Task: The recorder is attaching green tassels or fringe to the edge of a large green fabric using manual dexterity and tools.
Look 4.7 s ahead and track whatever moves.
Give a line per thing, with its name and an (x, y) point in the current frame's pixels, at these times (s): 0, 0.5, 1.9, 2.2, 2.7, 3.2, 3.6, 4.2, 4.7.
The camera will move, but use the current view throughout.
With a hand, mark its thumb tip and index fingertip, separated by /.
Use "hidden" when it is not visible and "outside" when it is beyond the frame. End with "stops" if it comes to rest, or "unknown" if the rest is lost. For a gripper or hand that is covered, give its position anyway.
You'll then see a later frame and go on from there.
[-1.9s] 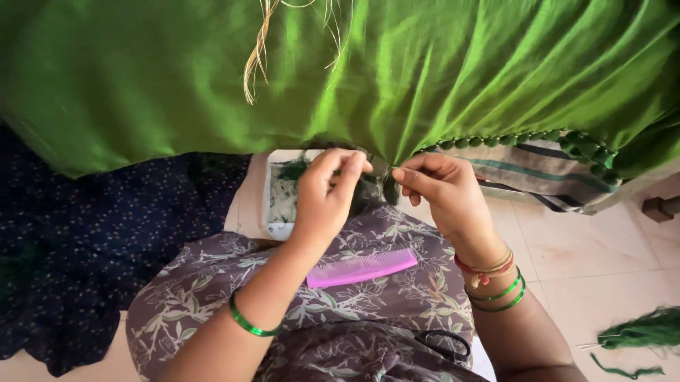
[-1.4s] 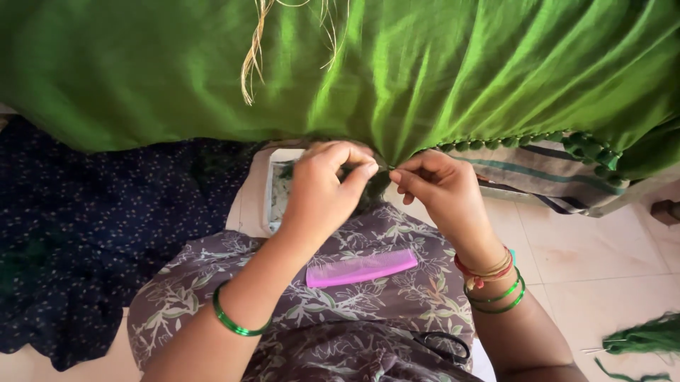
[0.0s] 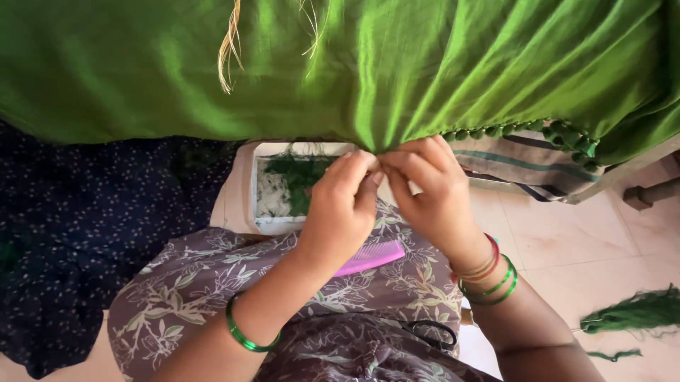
black-handled scissors: (418, 330) (418, 330) (418, 330) (418, 330) (418, 330) (418, 330) (418, 330) (418, 330) (401, 335)
green thread bundle with needle: hidden (391, 176) (370, 185) (372, 187) (377, 180) (371, 180) (385, 189) (379, 177) (381, 194)
large green fabric: hidden hidden (411, 74) (379, 72) (372, 54) hidden hidden (393, 59) (419, 92)
left hand: (376, 175)/(376, 171) (379, 192)/(383, 189) (370, 157)/(359, 157) (373, 160)/(370, 165) (382, 163)/(380, 161) (389, 172)/(380, 169) (393, 173)/(391, 168) (374, 177)/(371, 177) (383, 175)/(379, 175)
right hand: (393, 168)/(386, 156) (407, 154)/(409, 153) (412, 173)/(393, 164) (415, 173)/(402, 162) (401, 157)/(395, 141) (398, 167)/(395, 155) (412, 171)/(409, 167) (396, 182)/(396, 184) (428, 348)/(418, 332)

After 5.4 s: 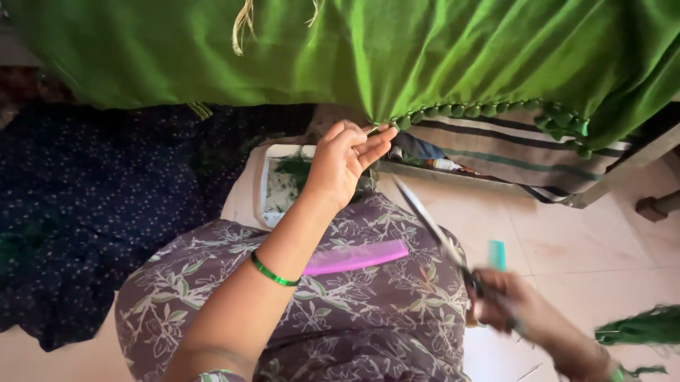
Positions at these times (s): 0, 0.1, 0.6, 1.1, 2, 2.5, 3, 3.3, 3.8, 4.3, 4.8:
black-handled scissors: (459, 263) (454, 231) (461, 222) (466, 172) (450, 285) (380, 311) stops
green thread bundle with needle: (367, 175) (370, 174) (365, 142) (368, 163) (346, 178) (334, 168) (354, 185) (395, 194) (405, 214) hidden hidden
large green fabric: (351, 51) (361, 41) (376, 22) (357, 14) (328, 33) (328, 33) (328, 33) (328, 33) outside (405, 9) outside
left hand: (360, 133)/(358, 137) (360, 133)/(356, 135) (365, 115)/(361, 112) (375, 140)/(383, 143) (344, 158)/(354, 160) (319, 152)/(330, 153) (365, 192)/(362, 158) (378, 212)/(372, 211) (384, 124)/(385, 127) (376, 154)/(377, 150) (366, 157)/(364, 156)
right hand: (474, 308)/(471, 302) (472, 272)/(470, 270) (465, 259)/(477, 257) (470, 218)/(493, 190) (457, 305)/(453, 289) (360, 176)/(345, 169) (367, 179)/(370, 174) (419, 170)/(421, 170) (418, 190)/(420, 187) (392, 164)/(385, 165) (387, 164)/(379, 164)

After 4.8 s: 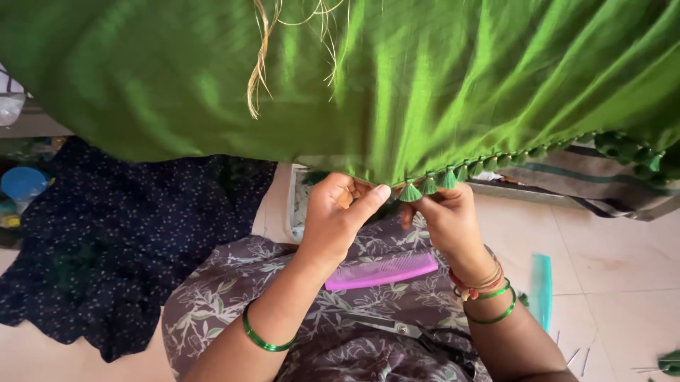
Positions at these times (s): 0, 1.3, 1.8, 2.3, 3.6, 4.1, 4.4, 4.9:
large green fabric: (356, 83) (187, 112) (191, 119) (252, 109) (280, 98) (284, 103) (301, 99) (306, 95)
left hand: (382, 191)/(380, 189) (383, 175)/(390, 193) (380, 175)/(386, 199) (381, 179)/(393, 193) (372, 188)/(382, 186) (385, 188)/(386, 194) (389, 184)/(388, 191) (387, 189)/(389, 188)
right hand: (407, 191)/(399, 192) (397, 181)/(396, 182) (422, 157)/(426, 161) (421, 165)/(433, 163) (387, 218)/(377, 208) (404, 185)/(386, 192) (410, 184)/(398, 171) (401, 190)/(388, 194)

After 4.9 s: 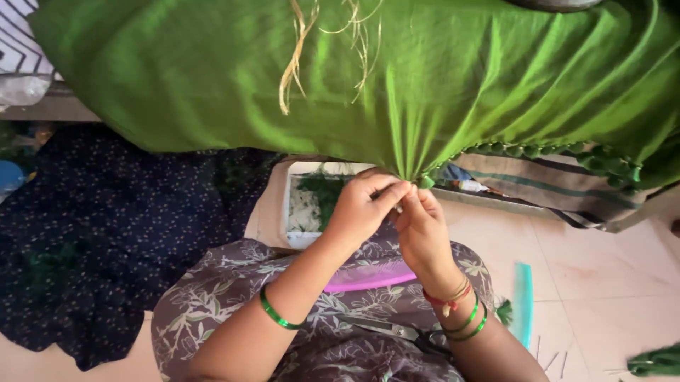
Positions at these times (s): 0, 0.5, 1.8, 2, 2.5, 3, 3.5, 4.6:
green thread bundle with needle: (389, 202) (406, 194) (385, 188) (383, 185) (389, 189) (386, 189) (368, 205) hidden
large green fabric: (379, 81) (399, 72) (349, 88) (354, 92) (350, 96) (351, 95) (358, 92) (356, 63)
thin gold thread strand: hidden hidden hidden hidden (385, 211) (386, 210) (378, 191) (365, 157)
left hand: (404, 187)/(405, 186) (415, 185)/(417, 187) (378, 174)/(390, 175) (373, 173)/(384, 174) (382, 176)/(395, 178) (382, 175)/(394, 177) (382, 174)/(390, 177) (360, 169)/(363, 158)
right hand: (414, 189)/(401, 192) (468, 132)/(472, 131) (447, 213)/(442, 212) (573, 200)/(565, 209) (389, 222)/(396, 213) (388, 227)/(399, 202) (400, 203)/(395, 197) (364, 144)/(359, 139)

